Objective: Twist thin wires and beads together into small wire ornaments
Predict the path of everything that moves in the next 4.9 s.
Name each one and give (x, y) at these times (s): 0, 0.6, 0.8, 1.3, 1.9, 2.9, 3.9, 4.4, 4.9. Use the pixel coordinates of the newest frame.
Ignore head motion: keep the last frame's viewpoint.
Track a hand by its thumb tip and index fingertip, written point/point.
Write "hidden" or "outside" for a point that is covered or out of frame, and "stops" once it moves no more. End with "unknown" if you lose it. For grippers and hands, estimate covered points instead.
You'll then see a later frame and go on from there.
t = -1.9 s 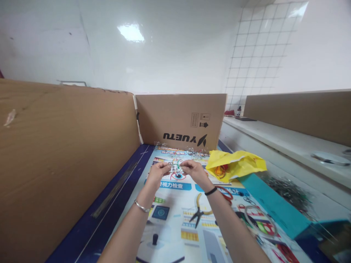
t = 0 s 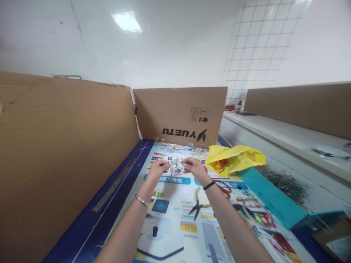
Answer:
beaded wire ornament: (175, 165) (174, 163) (175, 164) (175, 165) (178, 165) (174, 165) (174, 166) (178, 167) (184, 160)
left hand: (172, 165)/(169, 166) (170, 163)/(168, 164) (171, 163)/(168, 164) (171, 164)/(169, 165) (175, 163)/(166, 168) (168, 168)/(164, 167) (173, 177)/(172, 160) (176, 174)/(175, 171) (175, 161)/(175, 159)
right hand: (182, 165)/(182, 164) (182, 163)/(182, 162) (182, 163)/(182, 162) (183, 164)/(183, 163) (182, 165)/(182, 165) (182, 166)/(183, 165) (185, 166)/(185, 165) (182, 170)/(182, 169) (194, 160)/(194, 158)

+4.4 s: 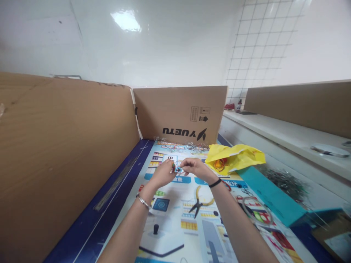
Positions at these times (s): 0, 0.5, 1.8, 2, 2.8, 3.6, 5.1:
beaded wire ornament: (178, 167) (184, 159) (177, 164) stops
left hand: (176, 173)/(175, 170) (175, 161)/(175, 158) (175, 163)/(172, 161) (175, 164)/(173, 161) (166, 163)/(166, 162) (178, 178)/(176, 158) (170, 159)/(175, 158)
right hand: (182, 169)/(182, 168) (194, 159)/(194, 157) (185, 165)/(184, 164) (185, 164)/(185, 163) (188, 167)/(188, 165) (186, 166)/(185, 165) (184, 165)/(182, 162)

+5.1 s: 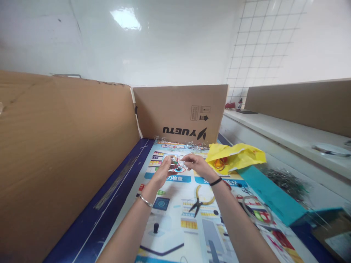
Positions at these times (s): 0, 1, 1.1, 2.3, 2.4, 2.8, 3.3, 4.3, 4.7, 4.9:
beaded wire ornament: (177, 163) (178, 159) (178, 159) (184, 157) (184, 158) (181, 161) (179, 163) (176, 167) stops
left hand: (170, 158)/(175, 157) (169, 157)/(172, 155) (169, 157)/(172, 155) (174, 161)/(175, 156) (174, 162)/(175, 157) (176, 166)/(174, 163) (175, 168)/(174, 165) (169, 169)/(165, 166) stops
right hand: (184, 164)/(182, 161) (189, 160)/(189, 158) (190, 160)/(190, 158) (194, 157)/(194, 155) (193, 157)/(193, 155) (189, 159)/(188, 158) (186, 161)/(185, 161) (187, 169)/(186, 168) (187, 173)/(182, 172) (187, 174)/(183, 176)

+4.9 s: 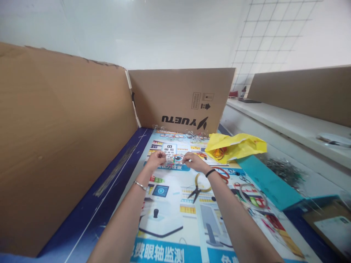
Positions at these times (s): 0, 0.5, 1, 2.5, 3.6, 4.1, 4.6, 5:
beaded wire ornament: (174, 159) (172, 154) (169, 153) (170, 157) hidden (158, 135) (159, 133) (159, 131)
left hand: (167, 160)/(165, 156) (165, 153)/(162, 150) (163, 152)/(159, 149) (163, 155)/(161, 152) unknown
right hand: (187, 163)/(183, 165) (179, 162)/(176, 153) (175, 164)/(174, 155) (181, 164)/(176, 161) (180, 164)/(177, 165) unknown

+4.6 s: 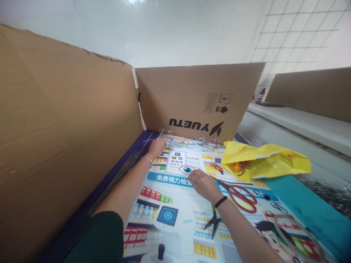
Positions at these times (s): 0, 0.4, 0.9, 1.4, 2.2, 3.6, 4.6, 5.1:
left hand: (167, 146)/(167, 142) (165, 145)/(165, 145) (169, 141)/(168, 137) (161, 143)/(163, 137) (164, 141)/(163, 137) (164, 144)/(163, 143) (149, 204)/(149, 204) (154, 213)/(154, 210)
right hand: (191, 178)/(188, 180) (191, 178)/(188, 180) (191, 178)/(188, 179) (191, 178)/(187, 179) (191, 179)/(187, 179) (192, 178)/(188, 179) (189, 187)/(188, 180) (220, 218)/(217, 217)

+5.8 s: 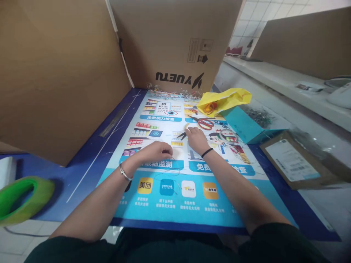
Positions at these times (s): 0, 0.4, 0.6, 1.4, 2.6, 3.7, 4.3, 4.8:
short thin wire: hidden hidden hidden (111, 130) (143, 137) (174, 130) stops
left hand: (172, 158)/(173, 156) (177, 173)/(176, 166) (175, 170)/(174, 166) (110, 131)/(110, 132) (138, 133)/(142, 133) (168, 129)/(172, 128) (167, 128)/(169, 126) (168, 128)/(168, 126)

